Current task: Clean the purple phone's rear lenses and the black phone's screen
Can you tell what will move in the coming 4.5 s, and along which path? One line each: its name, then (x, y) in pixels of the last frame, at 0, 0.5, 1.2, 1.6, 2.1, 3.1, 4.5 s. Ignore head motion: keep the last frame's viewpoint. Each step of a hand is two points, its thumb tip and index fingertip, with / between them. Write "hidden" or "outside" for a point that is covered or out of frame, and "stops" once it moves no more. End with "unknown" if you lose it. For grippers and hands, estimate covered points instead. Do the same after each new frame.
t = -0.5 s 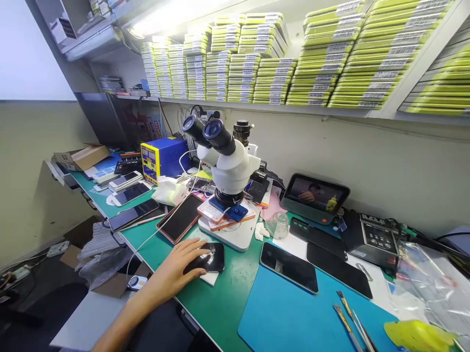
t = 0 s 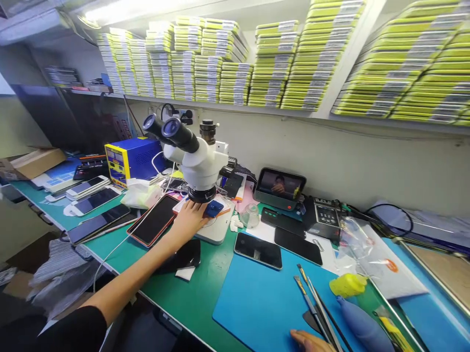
blue-backed phone with black screen: (209, 207) (220, 238) (261, 314) (263, 323) (264, 327) (256, 320) (248, 298)
pale rubber band: (212, 222) (226, 248) (258, 314) (257, 328) (263, 326) (259, 313) (252, 291)
left hand: (213, 217)/(211, 205) (222, 246)/(220, 241) (271, 342)/(267, 290) outside/(265, 295) (264, 334)/(258, 293) (261, 318)/(258, 297) (248, 294)/(246, 278)

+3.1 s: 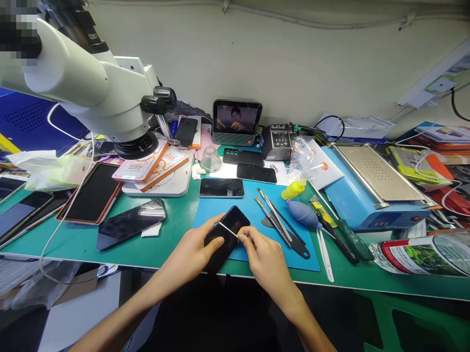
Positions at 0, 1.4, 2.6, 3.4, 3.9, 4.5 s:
blue-backed phone with black screen: (224, 238) (212, 226) (140, 234) (186, 230) (228, 229) (231, 231)
pale rubber band: (229, 231) (217, 220) (190, 171) hidden hidden hidden
left hand: (228, 235)/(226, 221) (211, 223)/(211, 211) (134, 224)/(142, 211) (186, 217)/(194, 215) (231, 222)/(231, 216) (220, 186)/(247, 199)
right hand: (232, 241)/(236, 235) (225, 221)/(229, 225) (184, 174)/(190, 169) (241, 223)/(241, 213) (278, 250)/(275, 243) (293, 247)/(293, 238)

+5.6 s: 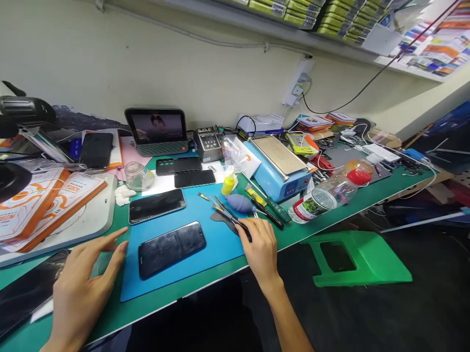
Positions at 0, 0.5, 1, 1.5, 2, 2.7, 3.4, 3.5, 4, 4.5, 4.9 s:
white cleaning cloth: hidden hidden hidden hidden hidden (248, 189) (179, 290) (170, 281) (85, 284) (83, 296) (100, 277)
yellow squeeze bottle: (229, 185) (229, 185) (229, 185) (229, 185) (229, 185) (229, 185) (229, 185) (229, 185) (227, 180) (228, 214) (229, 174)
left hand: (124, 249)/(121, 233) (126, 239)/(119, 230) (124, 230)/(115, 218) (128, 193)/(119, 185) (128, 210)/(121, 195) (129, 276)/(133, 256) (166, 291)/(169, 290) (157, 297)/(163, 283) (76, 305)/(71, 299) (58, 302)/(58, 297) (83, 276)/(90, 272)

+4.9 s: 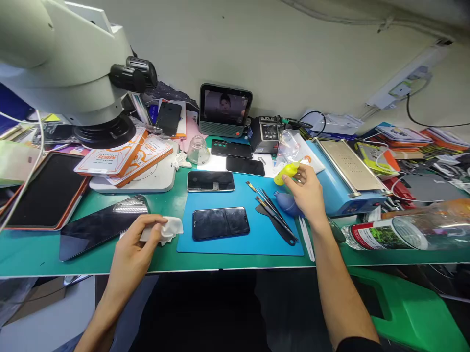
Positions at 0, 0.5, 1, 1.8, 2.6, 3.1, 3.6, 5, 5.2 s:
white cleaning cloth: (168, 230) (162, 225) (186, 215) (187, 211) (187, 214) stops
left hand: (161, 224)/(160, 223) (171, 226)/(170, 212) (191, 234)/(192, 208) (191, 232)/(193, 208) (189, 230)/(192, 208) (188, 230)/(191, 208) stops
right hand: (285, 171)/(289, 164) (221, 230)/(213, 219) (197, 237)/(193, 230) (194, 237)/(191, 231) (196, 237)/(192, 231) (195, 238)/(191, 232) (193, 238)/(188, 229) stops

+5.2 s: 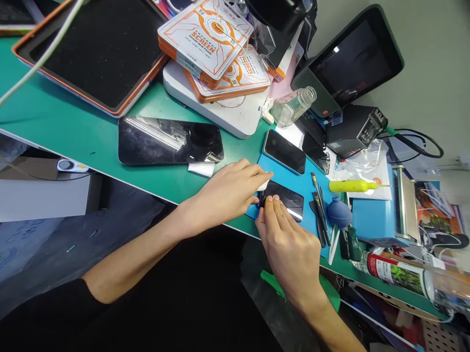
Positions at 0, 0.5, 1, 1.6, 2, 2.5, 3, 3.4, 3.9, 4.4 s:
left hand: (257, 197)/(270, 179) (257, 199)/(271, 177) (258, 200)/(273, 176) (261, 202)/(274, 178) (265, 204)/(276, 178) (266, 204)/(278, 177) (264, 203)/(280, 178) (263, 197)/(277, 177) (263, 197)/(279, 177) (260, 196)/(277, 176)
right hand: (262, 209)/(267, 199) (262, 207)/(268, 197) (264, 208)/(268, 199) (264, 209)/(269, 202) (265, 210)/(270, 203) (282, 214)/(286, 202) (273, 210)/(282, 197) (276, 208)/(283, 199) (274, 208)/(279, 199) (271, 207)/(276, 198)

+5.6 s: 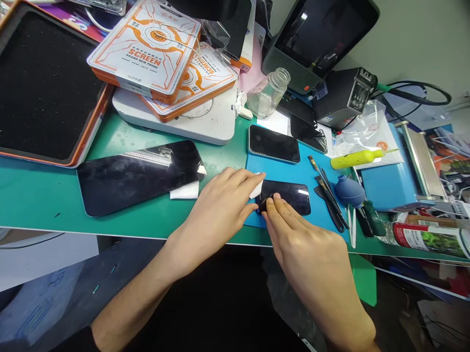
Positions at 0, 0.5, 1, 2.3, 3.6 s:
left hand: (253, 202)/(265, 178) (254, 202)/(265, 179) (254, 202)/(265, 177) (261, 206)/(268, 178) (270, 209)/(268, 178)
right hand: (272, 216)/(267, 202) (269, 213)/(267, 201) (267, 214)/(268, 201) (270, 216)/(273, 205) (296, 221)/(302, 212)

